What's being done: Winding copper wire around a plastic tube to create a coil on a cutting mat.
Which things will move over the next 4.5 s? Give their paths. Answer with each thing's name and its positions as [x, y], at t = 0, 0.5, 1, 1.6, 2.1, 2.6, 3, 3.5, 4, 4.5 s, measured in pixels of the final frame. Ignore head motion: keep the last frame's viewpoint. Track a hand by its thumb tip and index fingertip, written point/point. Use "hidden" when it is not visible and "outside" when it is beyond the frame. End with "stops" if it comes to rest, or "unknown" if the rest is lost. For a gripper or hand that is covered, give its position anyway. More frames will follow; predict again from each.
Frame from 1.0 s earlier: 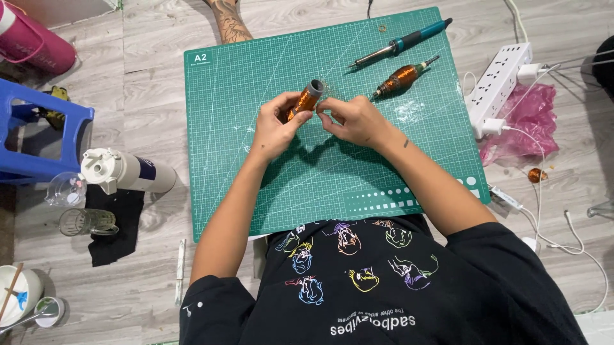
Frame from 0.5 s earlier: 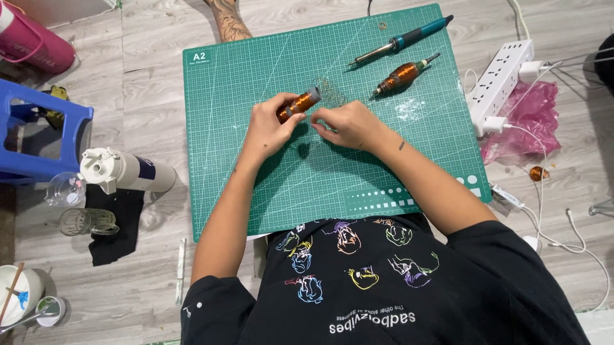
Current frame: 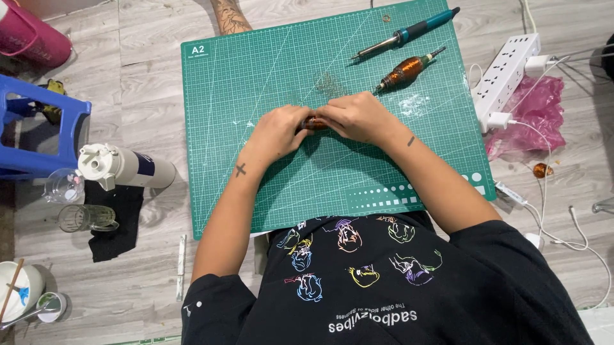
gray plastic tube wound with copper wire: [315, 123] [322, 127] [309, 107] [310, 112] [319, 124] [313, 125] [313, 125] [315, 127] [319, 125] [315, 131]
loose tangle of thin copper wire: [328, 84] [338, 72] [334, 74] [335, 76] [336, 73] [333, 74] [333, 74] [333, 73] [334, 70] [335, 87]
left hand: [305, 133]/[308, 117] [312, 137]/[317, 120] [308, 119]/[309, 98] [300, 123]/[302, 107] [310, 136]/[311, 117] [314, 138]/[315, 117] [312, 138]/[316, 117] [312, 138]/[317, 119] [316, 135]/[324, 116] [312, 143]/[321, 125]
right hand: [321, 112]/[320, 113] [325, 106]/[324, 104] [322, 111]/[324, 113] [321, 111]/[315, 110] [327, 103]/[322, 104] [327, 101]/[322, 104] [328, 101]/[323, 101] [328, 100]/[323, 103] [330, 101]/[328, 98] [506, 116]/[504, 104]

